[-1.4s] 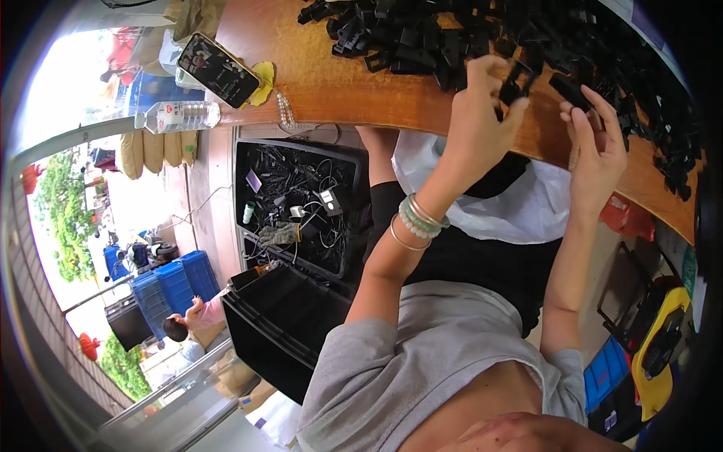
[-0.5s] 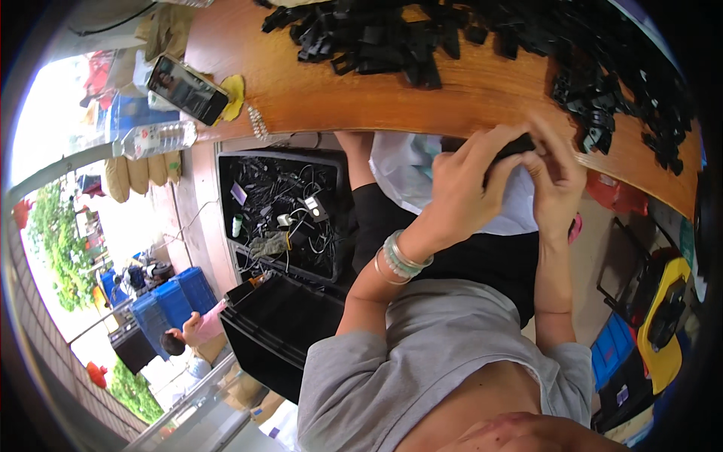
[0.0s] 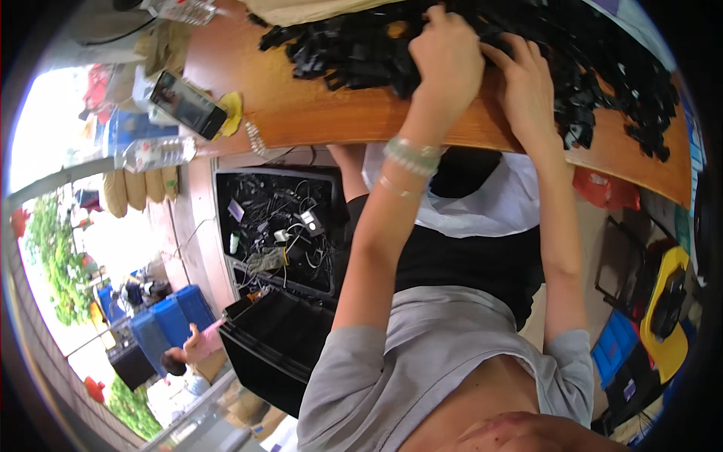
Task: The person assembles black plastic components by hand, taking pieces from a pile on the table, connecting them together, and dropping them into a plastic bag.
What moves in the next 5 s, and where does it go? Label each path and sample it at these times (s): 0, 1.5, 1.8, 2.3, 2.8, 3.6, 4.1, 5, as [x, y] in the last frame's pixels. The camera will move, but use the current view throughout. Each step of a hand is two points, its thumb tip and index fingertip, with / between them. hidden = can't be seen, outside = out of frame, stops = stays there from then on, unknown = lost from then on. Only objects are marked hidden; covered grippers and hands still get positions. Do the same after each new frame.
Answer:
black plastic buckle insert: [497, 47] [507, 144] hidden hidden hidden hidden hidden hidden
black plastic buckle frame: hidden hidden hidden [442, 96] [448, 95] [496, 132] [502, 161] hidden
black plastic buckle insert: hidden hidden hidden hidden [552, 121] [517, 130] [516, 159] hidden
black plastic buckle insert: hidden hidden hidden hidden hidden [517, 105] [517, 105] [501, 118]
left hand: [475, 40]/[459, 30] [489, 147]/[489, 127] [408, 97]/[400, 112] [443, 93]/[435, 84] [452, 100]/[432, 92] [512, 147]/[503, 126] [506, 171]/[505, 145] [456, 102]/[444, 77]
right hand: [506, 70]/[492, 44] [521, 147]/[517, 120] [578, 139]/[588, 123] [546, 124]/[543, 103] [547, 117]/[549, 98] [523, 144]/[522, 119] [516, 162]/[513, 141] [520, 123]/[503, 97]

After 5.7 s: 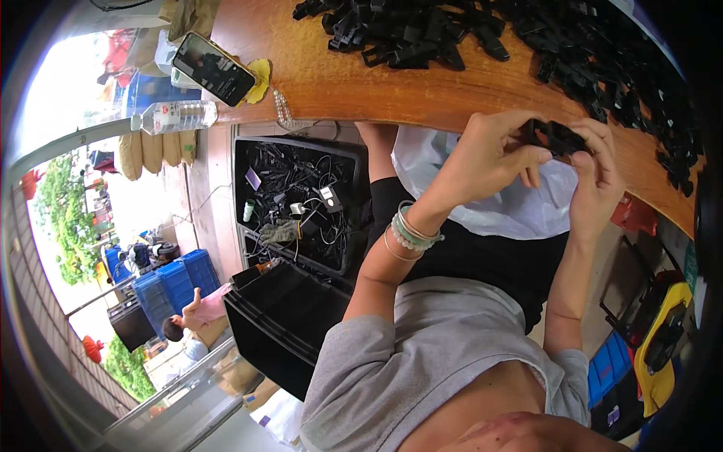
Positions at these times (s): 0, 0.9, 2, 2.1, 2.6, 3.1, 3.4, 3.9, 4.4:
black plastic buckle frame: hidden hidden [470, 72] [490, 88] [527, 127] [527, 134] [543, 146] hidden hidden
black plastic buckle insert: hidden hidden [596, 133] [601, 135] [556, 126] [547, 135] [556, 144] hidden hidden
left hand: [544, 153]/[546, 130] [555, 157]/[553, 135] [466, 76]/[459, 67] [488, 85]/[480, 76] [535, 139]/[541, 120] [542, 149]/[544, 126] [546, 153]/[554, 119] [524, 128]/[509, 111] [483, 72]/[450, 32]
right hand: [566, 144]/[568, 126] [561, 153]/[562, 131] [590, 124]/[600, 112] [593, 127]/[602, 113] [561, 143]/[564, 127] [552, 150]/[553, 129] [552, 147]/[558, 117] [573, 101]/[577, 78] [575, 97]/[577, 79]

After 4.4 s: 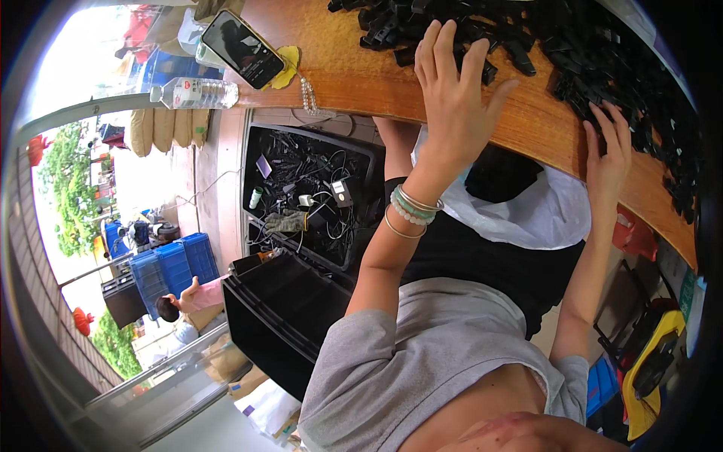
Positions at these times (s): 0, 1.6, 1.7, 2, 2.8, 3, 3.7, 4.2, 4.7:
black plastic buckle frame: hidden hidden hidden hidden hidden hidden [522, 116] [514, 120] [530, 143]
black plastic buckle insert: hidden hidden hidden hidden hidden hidden [567, 129] [573, 129] [547, 146]
left hand: [510, 84]/[484, 43] [530, 91]/[513, 57] [535, 97]/[520, 64] [523, 87]/[508, 62] [532, 131]/[538, 122] [529, 149]/[536, 143] [522, 127]/[518, 112] [514, 128]/[508, 109] [537, 156]/[538, 134]
right hand: [592, 118]/[595, 101] [555, 123]/[555, 102] [554, 123]/[554, 102] [554, 125]/[556, 105] [557, 127]/[552, 101] [560, 122]/[563, 104] [564, 122]/[568, 110] [569, 134]/[575, 119] [553, 158]/[551, 137]

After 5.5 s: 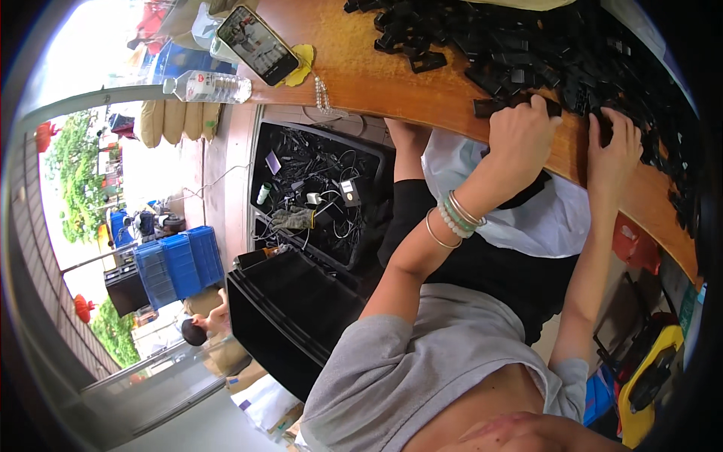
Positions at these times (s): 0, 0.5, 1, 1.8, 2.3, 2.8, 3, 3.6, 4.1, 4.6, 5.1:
black plastic buckle frame: [544, 106] [530, 113] [535, 149] hidden hidden hidden hidden hidden hidden hidden hidden
black plastic buckle insert: [603, 127] [612, 137] [555, 145] hidden hidden hidden hidden hidden hidden hidden hidden
black plastic buckle frame: [490, 108] [490, 108] [490, 108] [490, 108] [522, 124] [543, 134] [557, 144] [559, 161] hidden hidden hidden
black plastic buckle insert: hidden hidden hidden hidden hidden [572, 138] [576, 149] [569, 165] hidden hidden hidden
black plastic buckle frame: hidden hidden hidden hidden hidden hidden hidden hidden hidden [542, 109] [539, 123]
black plastic buckle insert: hidden hidden hidden hidden hidden hidden hidden hidden hidden [596, 112] [559, 127]
left hand: [557, 118]/[533, 112] [542, 132]/[529, 130] [552, 160]/[546, 137] [533, 170]/[527, 147] [527, 138]/[510, 123] [558, 150]/[549, 125] [561, 158]/[558, 136] [562, 173]/[567, 140] [547, 95]/[534, 90] [544, 121]/[534, 119] [556, 137]/[554, 114]
right hand: [594, 112]/[603, 103] [598, 126]/[607, 123] [561, 157]/[562, 143] [583, 160]/[583, 141] [582, 118]/[577, 90] [581, 155]/[588, 138] [576, 160]/[584, 144] [573, 172]/[571, 148] [608, 109]/[610, 88] [594, 105]/[596, 84] [566, 141]/[567, 118]

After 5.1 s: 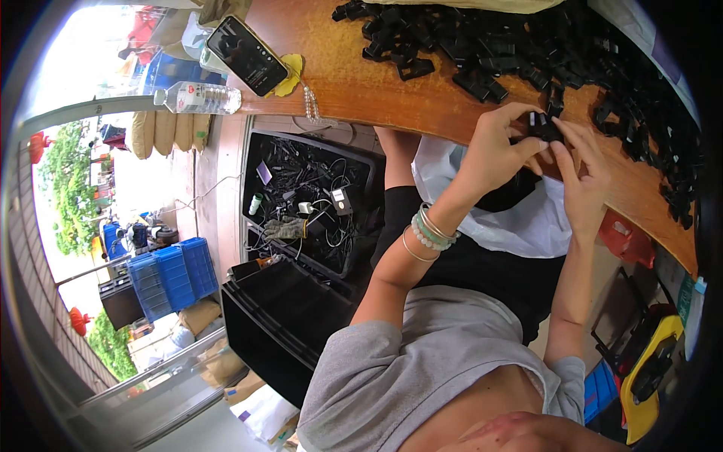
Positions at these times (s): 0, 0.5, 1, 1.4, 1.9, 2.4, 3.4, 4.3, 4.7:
black plastic buckle frame: [528, 125] [532, 131] [556, 165] hidden hidden hidden hidden hidden hidden
black plastic buckle insert: [548, 129] [549, 133] [569, 165] hidden hidden hidden hidden hidden hidden
black plastic buckle frame: hidden hidden hidden hidden hidden hidden [524, 121] [519, 159] [519, 160]
left hand: [546, 139]/[542, 116] [546, 146]/[544, 141] [557, 171]/[564, 142] [501, 118]/[500, 108] [551, 92]/[526, 52] [544, 126]/[539, 84] [542, 126]/[523, 119] [527, 175]/[525, 148] [528, 171]/[524, 150]
right hand: [556, 142]/[555, 119] [557, 148]/[556, 122] [567, 162]/[567, 141] [567, 129]/[564, 111] [586, 76]/[595, 48] [585, 101]/[585, 77] [587, 157]/[593, 138] [578, 163]/[585, 145] [580, 161]/[586, 142]

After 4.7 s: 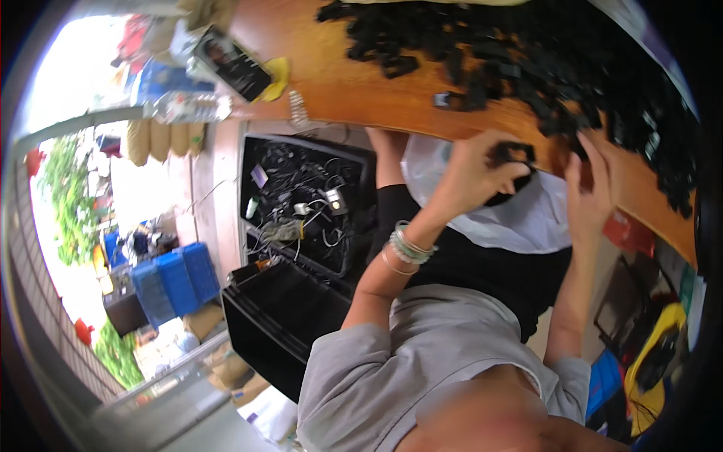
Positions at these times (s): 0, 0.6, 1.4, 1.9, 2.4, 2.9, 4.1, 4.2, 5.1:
black plastic buckle frame: [512, 155] [523, 150] [523, 149] [521, 146] [522, 146] [521, 150] [530, 169] [528, 171] hidden
black plastic buckle insert: hidden hidden hidden hidden [576, 128] [571, 143] [544, 171] [542, 171] hidden
left hand: [520, 166]/[516, 144] [532, 160]/[526, 144] [532, 158]/[527, 144] [530, 156]/[525, 147] [531, 156]/[526, 140] [530, 160]/[523, 150] [538, 185]/[539, 163] [539, 184]/[539, 162] [500, 128]/[494, 146]
right hand: [575, 154]/[580, 134] [571, 147]/[558, 113] [558, 142]/[547, 118] [547, 136]/[545, 119] [572, 139]/[568, 124] [571, 163]/[565, 135] [547, 185]/[550, 166] [547, 183]/[549, 162] [579, 132]/[581, 119]

